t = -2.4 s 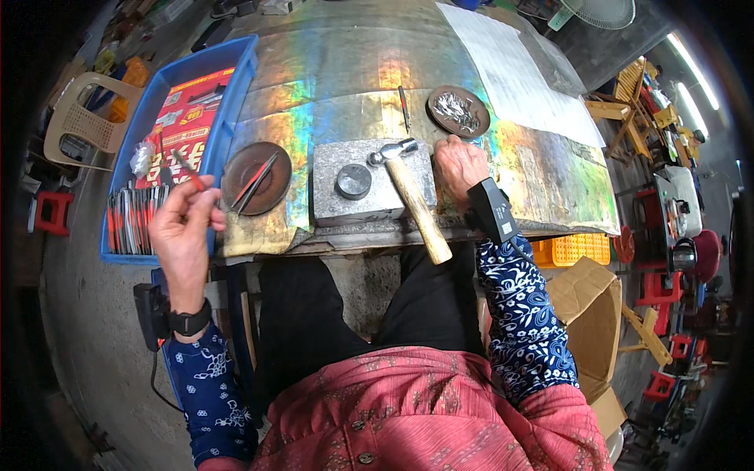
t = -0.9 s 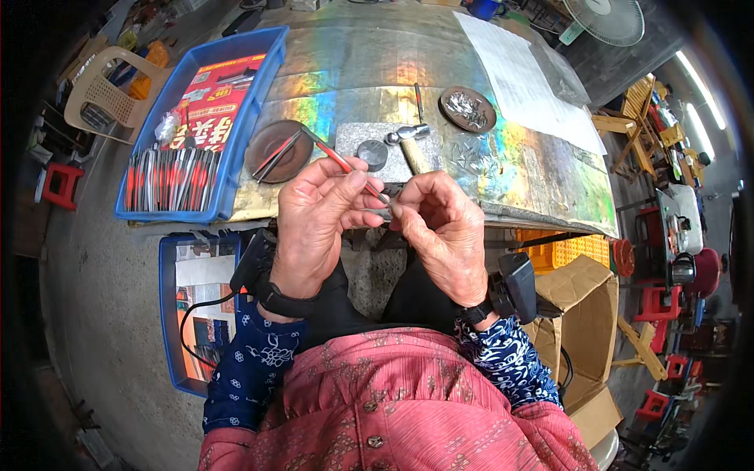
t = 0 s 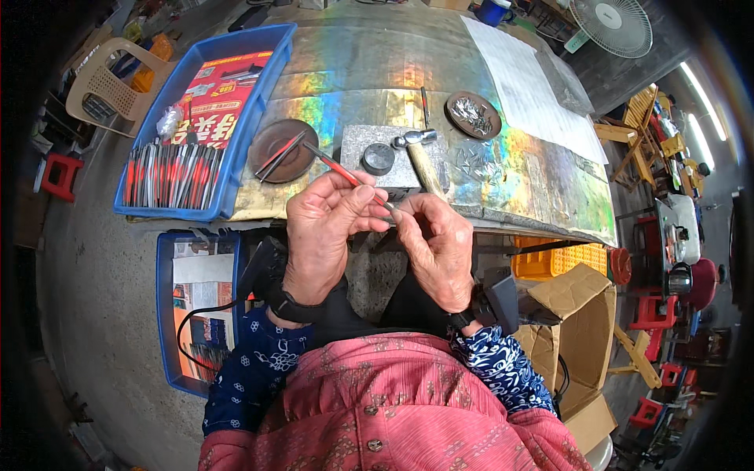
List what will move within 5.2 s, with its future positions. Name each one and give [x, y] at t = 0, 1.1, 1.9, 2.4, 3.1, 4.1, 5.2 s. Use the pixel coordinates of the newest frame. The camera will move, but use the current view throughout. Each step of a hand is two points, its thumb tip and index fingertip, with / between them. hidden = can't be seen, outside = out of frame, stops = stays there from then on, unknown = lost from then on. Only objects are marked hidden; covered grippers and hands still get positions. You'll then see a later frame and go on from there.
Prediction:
ball-peen hammer with wooden handle: [423, 166] [421, 164] [465, 133] [442, 88] [610, 44] [433, 157] [407, 159]
slim red-handled metal carving tool: [344, 174] [353, 124] [383, 139] [387, 138] [386, 138] [275, 154] [282, 156]
left hand: [362, 186]/[368, 177] [365, 138]/[367, 132] [380, 149]/[376, 139] [380, 150]/[379, 141] [380, 150]/[379, 140] [279, 170]/[273, 155] [167, 172]/[168, 163]
right hand: [398, 216]/[404, 214] [428, 211]/[439, 175] [481, 186]/[491, 158] [500, 170]/[507, 129] [539, 154]/[544, 106] [463, 199]/[463, 163] [436, 205]/[448, 170]

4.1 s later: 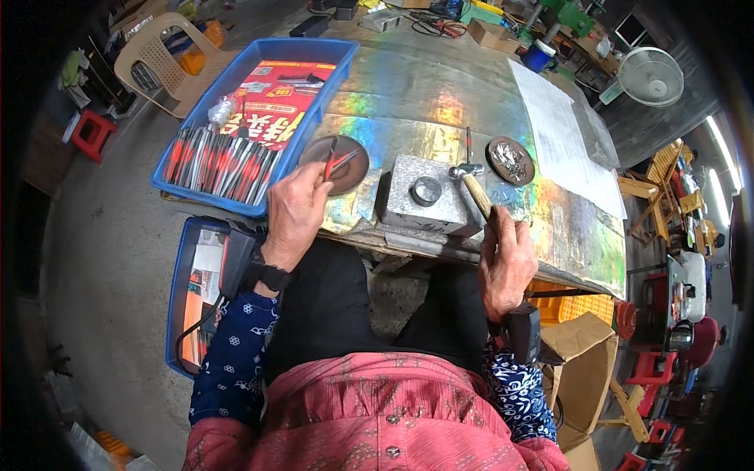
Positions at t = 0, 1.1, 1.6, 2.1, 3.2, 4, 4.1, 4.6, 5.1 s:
ball-peen hammer with wooden handle: [478, 198] [454, 196] [458, 200] [474, 203] stops
slim red-handled metal carving tool: hidden hidden hidden [195, 146] [387, 166] [406, 190] [405, 191] [404, 195] [403, 205]
left hand: [330, 182]/[327, 167] [216, 159]/[218, 150] [205, 166]/[198, 160] [199, 151]/[193, 145] [395, 182]/[399, 174] [413, 203]/[423, 196] [412, 203]/[422, 196] [416, 209]/[419, 198] [414, 218]/[421, 211]
right hand: [492, 238]/[498, 206] [467, 240]/[483, 209] [466, 241]/[483, 214] [497, 223]/[499, 214] [500, 215]/[503, 210] [447, 250]/[445, 241] [447, 251]/[448, 241] [448, 250]/[450, 243] [441, 252]/[446, 250]

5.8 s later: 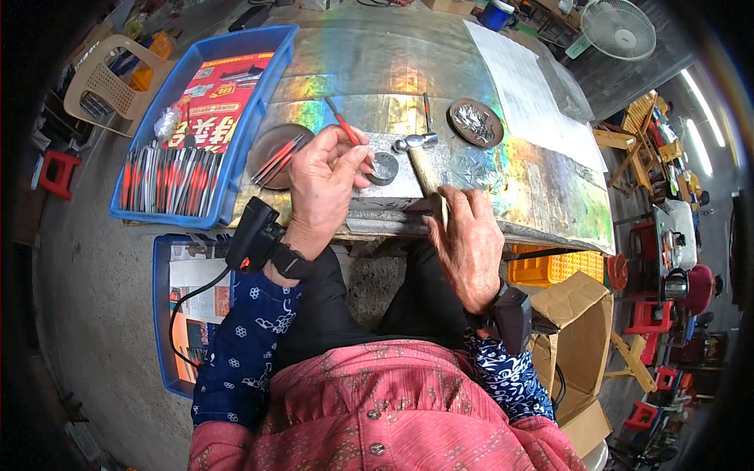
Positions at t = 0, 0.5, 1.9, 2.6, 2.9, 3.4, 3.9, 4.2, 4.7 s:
ball-peen hammer with wooden handle: [425, 173] [424, 171] [466, 138] [458, 128] [446, 128] [463, 155] [437, 174] [423, 175] [424, 172]
slim red-handled metal carving tool: [350, 133] [359, 132] [393, 146] [392, 145] [392, 144] [374, 129] [283, 160] [290, 156] [280, 166]
left hand: [364, 147]/[366, 139] [370, 146]/[372, 140] [385, 159]/[383, 147] [385, 159]/[385, 147] [385, 160]/[385, 148] [374, 144]/[375, 135] [272, 174]/[273, 167] [279, 175]/[279, 173] [217, 165]/[218, 153]
right hand: [433, 219]/[445, 190] [430, 224]/[442, 187] [497, 197]/[509, 165] [505, 187]/[505, 156] [519, 179]/[512, 146] [485, 200]/[489, 179] [457, 213]/[458, 182] [429, 224]/[442, 187] [430, 222]/[445, 185]

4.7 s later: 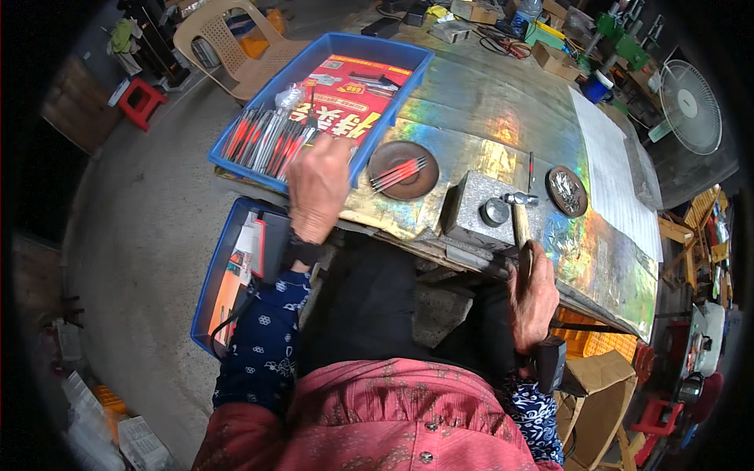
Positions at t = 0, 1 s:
ball-peen hammer with wooden handle: [521, 224] [508, 236]
left hand: [343, 155]/[347, 145] [312, 144]/[306, 136]
right hand: [514, 269]/[535, 240] [550, 248]/[552, 242]

